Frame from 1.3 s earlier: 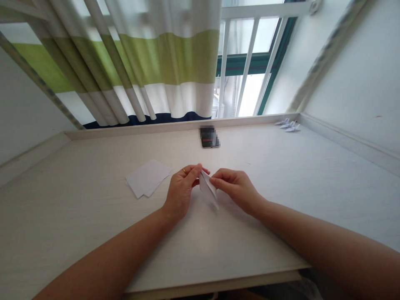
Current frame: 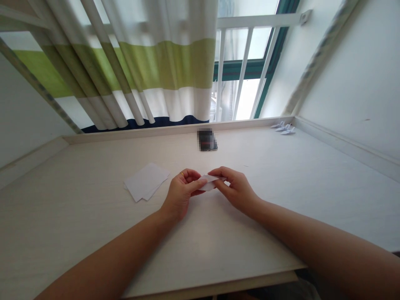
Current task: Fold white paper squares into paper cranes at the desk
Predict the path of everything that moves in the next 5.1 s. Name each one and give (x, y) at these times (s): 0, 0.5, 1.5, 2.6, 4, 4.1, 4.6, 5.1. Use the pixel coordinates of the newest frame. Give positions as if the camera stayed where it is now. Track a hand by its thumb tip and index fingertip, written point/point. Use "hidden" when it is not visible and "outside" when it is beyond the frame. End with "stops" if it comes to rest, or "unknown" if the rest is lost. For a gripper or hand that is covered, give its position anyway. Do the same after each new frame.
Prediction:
right hand: (215, 180)/(208, 177) (217, 178)/(211, 178) (218, 175)/(208, 171) (214, 173)/(211, 179) (215, 174)/(214, 178) stops

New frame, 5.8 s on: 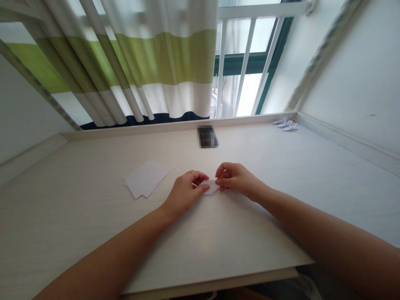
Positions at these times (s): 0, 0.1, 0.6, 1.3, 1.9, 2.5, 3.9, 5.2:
left hand: (210, 184)/(209, 179) (209, 185)/(211, 180) (210, 186)/(209, 183) (206, 187)/(205, 185) (198, 196)/(194, 191) (206, 188)/(201, 174) (208, 196)/(214, 186) (209, 187)/(210, 188)
right hand: (216, 182)/(218, 179) (217, 181)/(217, 181) (216, 184)/(211, 183) (228, 190)/(219, 179) (229, 191)/(220, 180) (227, 190)/(221, 184) (233, 192)/(221, 179) (210, 191)/(209, 191)

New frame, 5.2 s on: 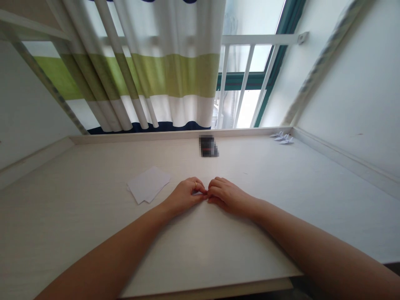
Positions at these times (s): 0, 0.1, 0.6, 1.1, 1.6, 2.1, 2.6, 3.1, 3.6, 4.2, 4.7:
right hand: (209, 199)/(208, 199) (209, 199)/(208, 200) (209, 196)/(209, 199) (213, 195)/(211, 198) (213, 194)/(214, 197) (213, 195)/(214, 198) (214, 195)/(215, 198) (213, 196)/(216, 198) (215, 196)/(213, 191) (221, 196)/(213, 192) (208, 197)/(210, 194)

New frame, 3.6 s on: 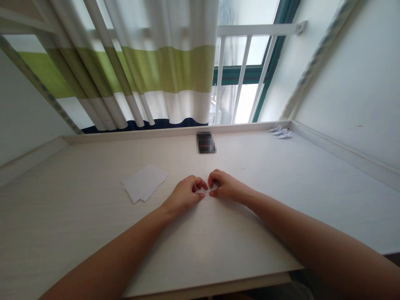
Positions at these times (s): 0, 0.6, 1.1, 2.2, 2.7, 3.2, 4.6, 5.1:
partly folded white paper crane: (206, 193) (206, 193) (202, 192) (205, 198) (210, 200) (202, 201) stops
left hand: (204, 194)/(206, 189) (199, 196)/(206, 186) (200, 196)/(205, 186) (200, 188)/(203, 184) (204, 195)/(206, 196) stops
right hand: (212, 193)/(211, 188) (219, 192)/(211, 189) (206, 194)/(208, 191) (211, 197)/(216, 200) (212, 193)/(212, 191) (210, 201)/(209, 206) (209, 196)/(207, 200) (208, 195)/(208, 200)

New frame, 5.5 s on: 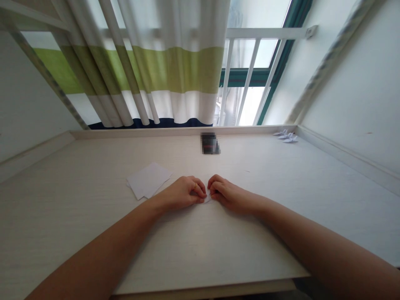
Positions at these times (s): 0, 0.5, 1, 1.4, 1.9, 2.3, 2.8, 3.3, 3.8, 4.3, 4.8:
left hand: (204, 200)/(208, 202) (202, 200)/(206, 204) (208, 198)/(203, 204) (208, 198)/(203, 200) (208, 199)/(204, 200) (209, 199)/(204, 200) (210, 199)/(204, 200) (207, 203)/(204, 198) (207, 204)/(206, 198) (212, 193)/(205, 188) (209, 197)/(206, 190)
right hand: (212, 194)/(211, 198) (211, 192)/(211, 197) (211, 193)/(211, 196) (211, 193)/(212, 197) (214, 193)/(212, 194) (220, 192)/(214, 189) (209, 195)/(209, 189) (211, 194)/(208, 189) (215, 193)/(209, 191) (215, 192)/(211, 191) (216, 197)/(213, 195)

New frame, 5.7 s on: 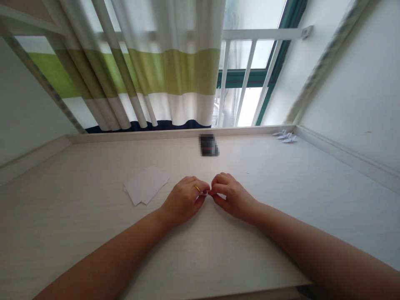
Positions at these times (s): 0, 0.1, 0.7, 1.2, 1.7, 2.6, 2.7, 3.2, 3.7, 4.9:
left hand: (204, 194)/(209, 194) (205, 199)/(209, 197) (205, 198)/(209, 195) (206, 197)/(209, 195) (206, 198)/(209, 196) (205, 199)/(212, 184) (205, 199)/(212, 180) (203, 200)/(212, 180) (208, 199)/(211, 182) (205, 199)/(210, 193)
right hand: (213, 194)/(209, 198) (213, 197)/(208, 201) (211, 204)/(208, 206) (211, 204)/(210, 206) (212, 203)/(211, 206) (209, 197)/(209, 201) (208, 197)/(209, 201) (207, 195)/(208, 199) (207, 196)/(207, 198) (211, 195)/(207, 194)

